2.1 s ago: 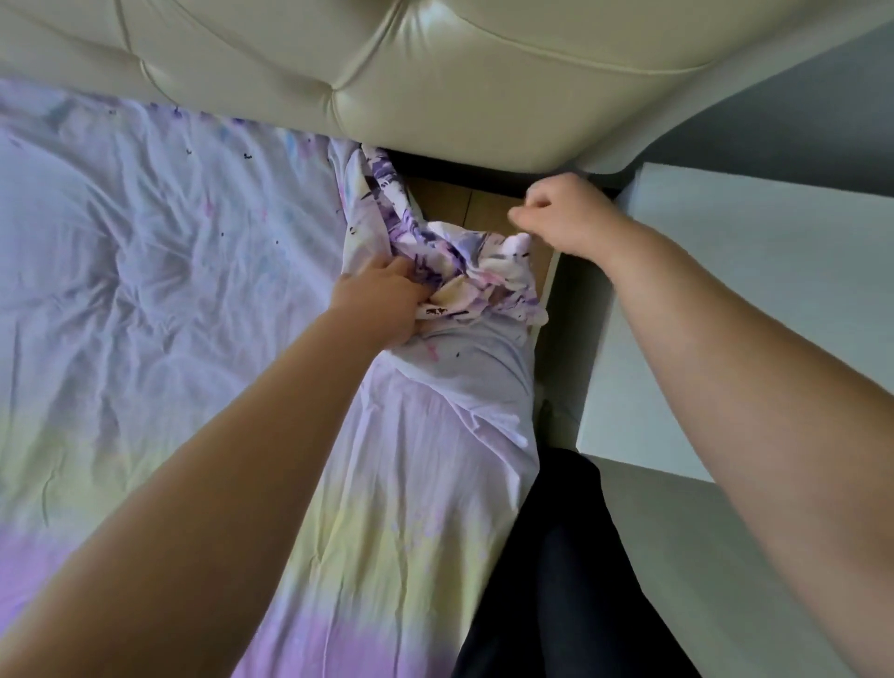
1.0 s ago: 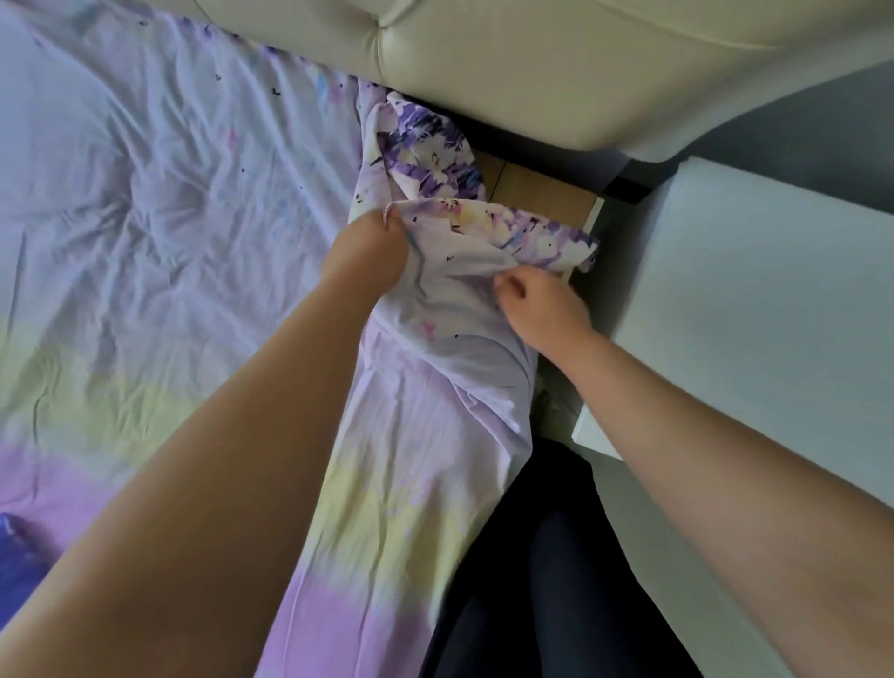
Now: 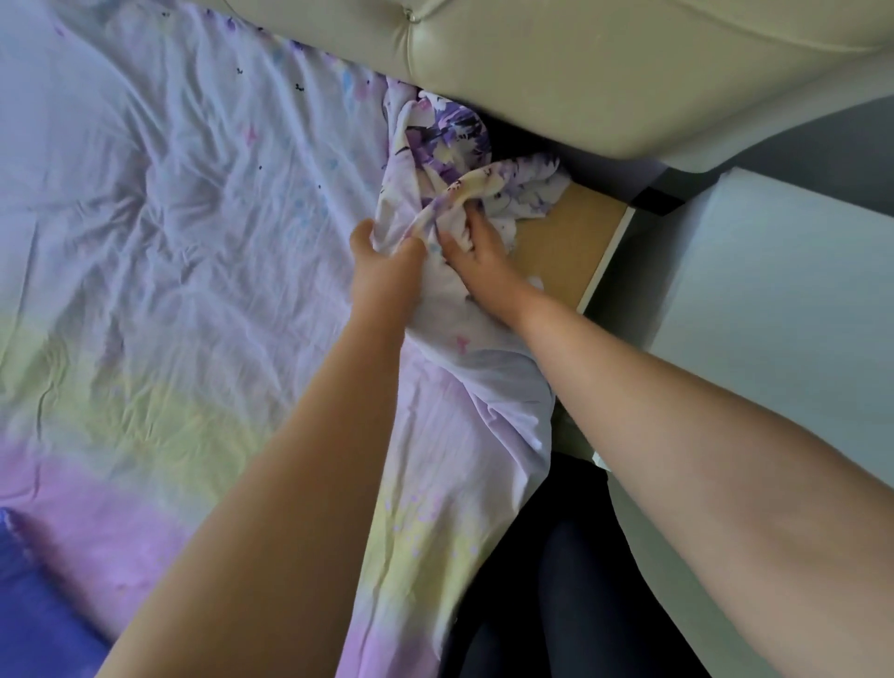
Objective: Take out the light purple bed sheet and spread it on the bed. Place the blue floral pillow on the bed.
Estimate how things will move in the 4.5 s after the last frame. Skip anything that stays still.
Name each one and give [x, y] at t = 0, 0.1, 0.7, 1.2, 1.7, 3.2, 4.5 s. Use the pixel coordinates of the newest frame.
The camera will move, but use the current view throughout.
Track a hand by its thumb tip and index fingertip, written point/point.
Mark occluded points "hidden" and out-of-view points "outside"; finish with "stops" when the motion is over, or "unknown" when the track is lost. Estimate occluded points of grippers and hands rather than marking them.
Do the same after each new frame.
light purple bed sheet: [237, 308] [249, 307] [383, 304] [347, 323] [317, 353] [254, 641] outside
blue floral pillow with pink peonies: [35, 615] [35, 615] [35, 615] [35, 615] [35, 615] [35, 615] outside
left hand: [417, 231]/[377, 216] [426, 223]/[384, 206] [648, 260]/[586, 172] [509, 327]/[473, 294] [462, 376]/[439, 334] outside outside
right hand: [433, 220]/[456, 197] [435, 220]/[447, 201] [603, 180]/[589, 200] [525, 280]/[516, 249] [564, 214]/[600, 176] [276, 519]/[268, 472] outside

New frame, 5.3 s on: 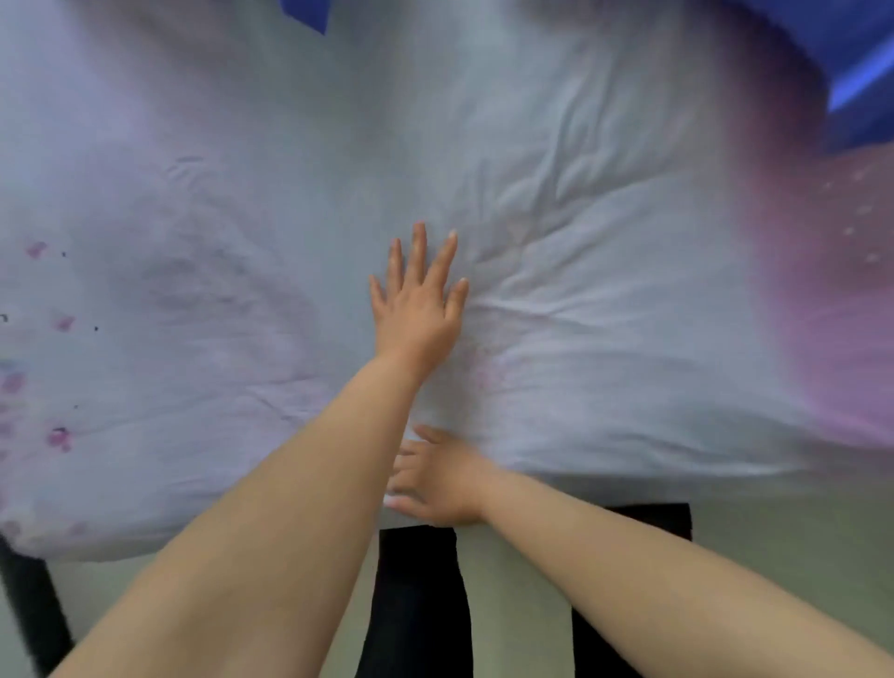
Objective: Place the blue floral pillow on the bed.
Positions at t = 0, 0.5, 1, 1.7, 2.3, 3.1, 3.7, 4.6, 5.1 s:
light purple bed sheet: [517, 238] [324, 294] [209, 323] outside outside stops
left hand: [458, 281]/[446, 233] [130, 433]/[95, 426] [161, 419]/[140, 382] outside outside outside outside outside unknown
right hand: [395, 502]/[398, 490] [218, 500]/[220, 461] [273, 284]/[292, 240] outside outside outside outside outside outside

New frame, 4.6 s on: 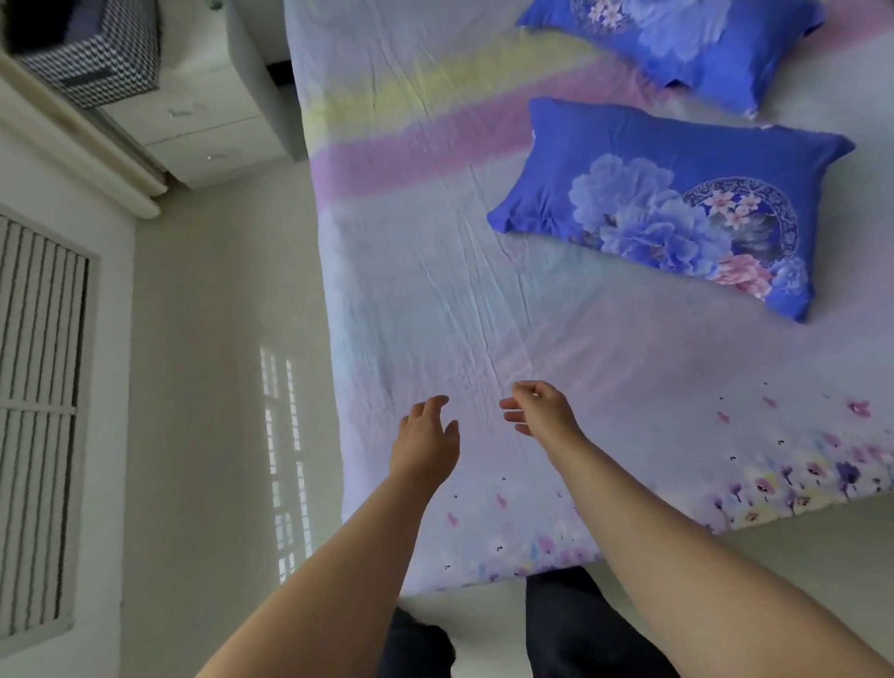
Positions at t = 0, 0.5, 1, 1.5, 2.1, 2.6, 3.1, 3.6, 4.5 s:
light purple bed sheet: [615, 294] [615, 294] [615, 294] [615, 294] [453, 195] [434, 153] [399, 63] [379, 2] outside
left hand: [451, 418]/[442, 393] [296, 369]/[308, 346] [374, 301]/[389, 283] [428, 284]/[449, 261] [423, 216]/[445, 210] [355, 154]/[357, 138] [382, 82]/[394, 72] [339, 20]/[349, 7] [417, 51]/[433, 42]
right hand: [516, 384]/[512, 386] [348, 370]/[354, 372] [424, 323]/[445, 326] [524, 309]/[561, 306] [383, 219]/[382, 223] [340, 186]/[341, 189] [413, 106]/[435, 104] [373, 36]/[391, 37] [436, 68]/[436, 70]

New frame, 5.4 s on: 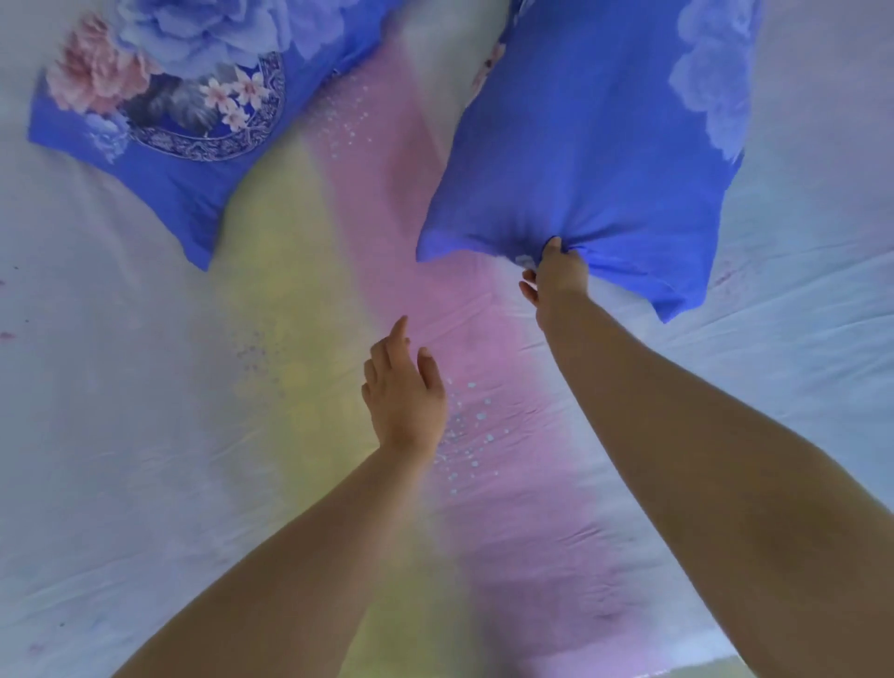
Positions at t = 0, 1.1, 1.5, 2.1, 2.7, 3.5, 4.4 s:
blue floral pillow with pink peonies: [210, 70] [210, 70] [210, 70] [210, 70] [210, 70] [188, 100] [322, 238]
blue floral pillow: [608, 126] [374, 370] outside outside [24, 447] stops
left hand: [422, 349]/[401, 318] [175, 461]/[203, 456] outside outside [86, 397]/[47, 352] [99, 390]/[61, 348] [247, 347]/[211, 364]
right hand: [550, 244]/[539, 251] [422, 435]/[421, 446] outside [29, 493]/[106, 454] [120, 284]/[137, 266] [212, 262]/[192, 265] [373, 434]/[408, 421]

